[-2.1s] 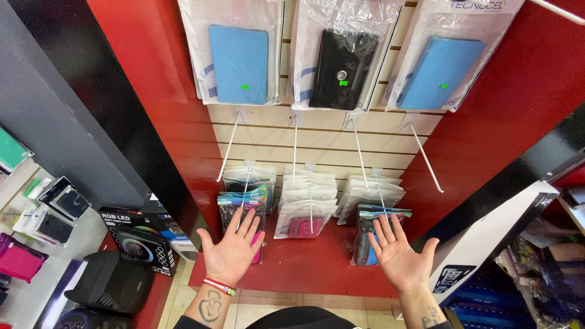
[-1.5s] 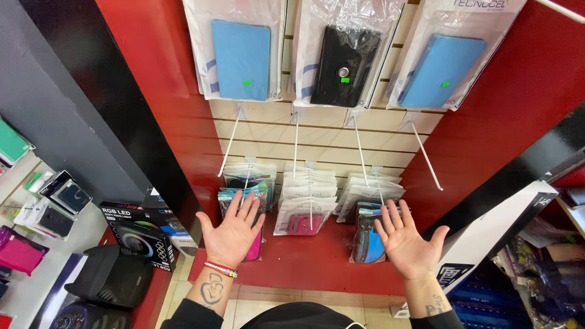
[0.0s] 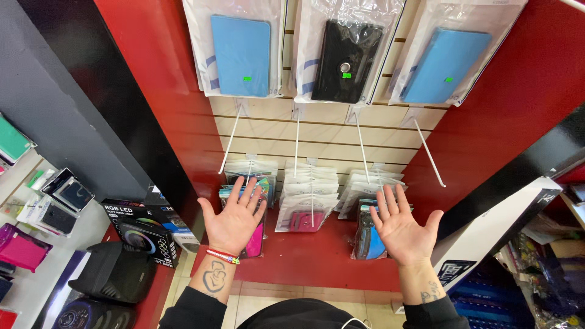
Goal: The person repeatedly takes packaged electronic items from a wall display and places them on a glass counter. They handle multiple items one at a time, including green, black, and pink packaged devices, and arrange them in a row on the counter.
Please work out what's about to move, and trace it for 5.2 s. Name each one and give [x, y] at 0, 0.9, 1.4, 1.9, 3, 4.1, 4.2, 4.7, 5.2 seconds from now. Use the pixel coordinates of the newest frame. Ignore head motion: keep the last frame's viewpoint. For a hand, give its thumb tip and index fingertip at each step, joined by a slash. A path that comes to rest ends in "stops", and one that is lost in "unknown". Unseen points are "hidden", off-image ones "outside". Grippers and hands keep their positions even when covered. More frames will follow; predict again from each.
right hand: [444, 210]/[400, 185] [445, 212]/[401, 188] [445, 211]/[401, 188] [444, 212]/[401, 188] [441, 214]/[398, 190] [364, 232]/[359, 218] [362, 237]/[354, 228] [352, 251]/[347, 260] [345, 254]/[337, 253]

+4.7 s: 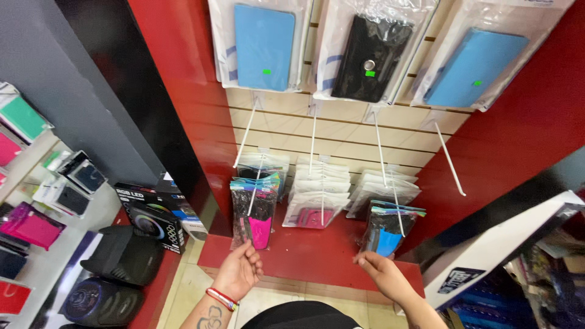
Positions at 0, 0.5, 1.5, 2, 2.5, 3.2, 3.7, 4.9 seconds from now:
left hand: [250, 241]/[246, 254] [248, 245]/[248, 254] [278, 264]/[282, 268] [336, 246]/[338, 240] outside outside outside outside
right hand: [362, 256]/[356, 264] [354, 258]/[346, 256] [352, 281]/[346, 277] outside outside outside unknown

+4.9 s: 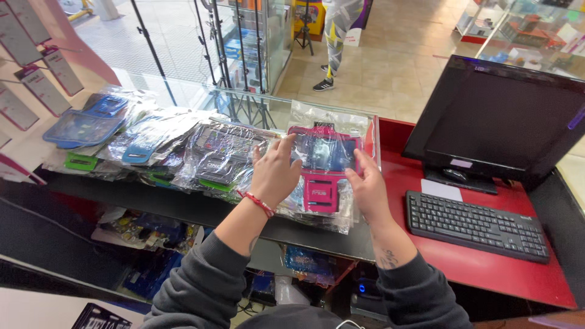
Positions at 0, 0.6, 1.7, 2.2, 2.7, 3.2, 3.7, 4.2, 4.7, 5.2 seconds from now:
pink phone armband in clear bag: [322, 163] [249, 200] outside hidden hidden hidden hidden hidden hidden hidden
left hand: [298, 165]/[293, 138] [205, 217]/[205, 201] outside unknown
right hand: [346, 173]/[353, 152] [295, 197]/[287, 173] outside unknown

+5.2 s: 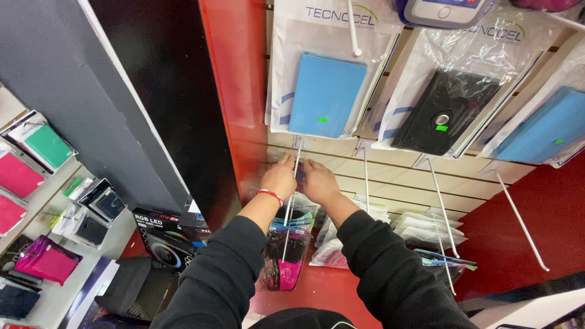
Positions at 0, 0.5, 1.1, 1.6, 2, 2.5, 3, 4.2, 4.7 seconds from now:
left hand: [289, 179]/[290, 157] [288, 188]/[288, 171] [274, 263]/[284, 255] outside outside outside outside unknown
right hand: [306, 179]/[304, 161] [302, 197]/[300, 177] [308, 272]/[306, 254] outside outside outside outside unknown

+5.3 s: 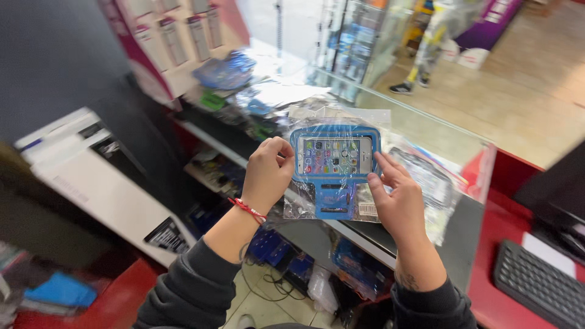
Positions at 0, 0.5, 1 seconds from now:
light blue phone armband in clear bag: [335, 164] [202, 214] outside
left hand: [289, 159]/[291, 158] [147, 235]/[143, 231] outside
right hand: [370, 177]/[375, 155] [241, 197]/[231, 186] [58, 312]/[41, 305]

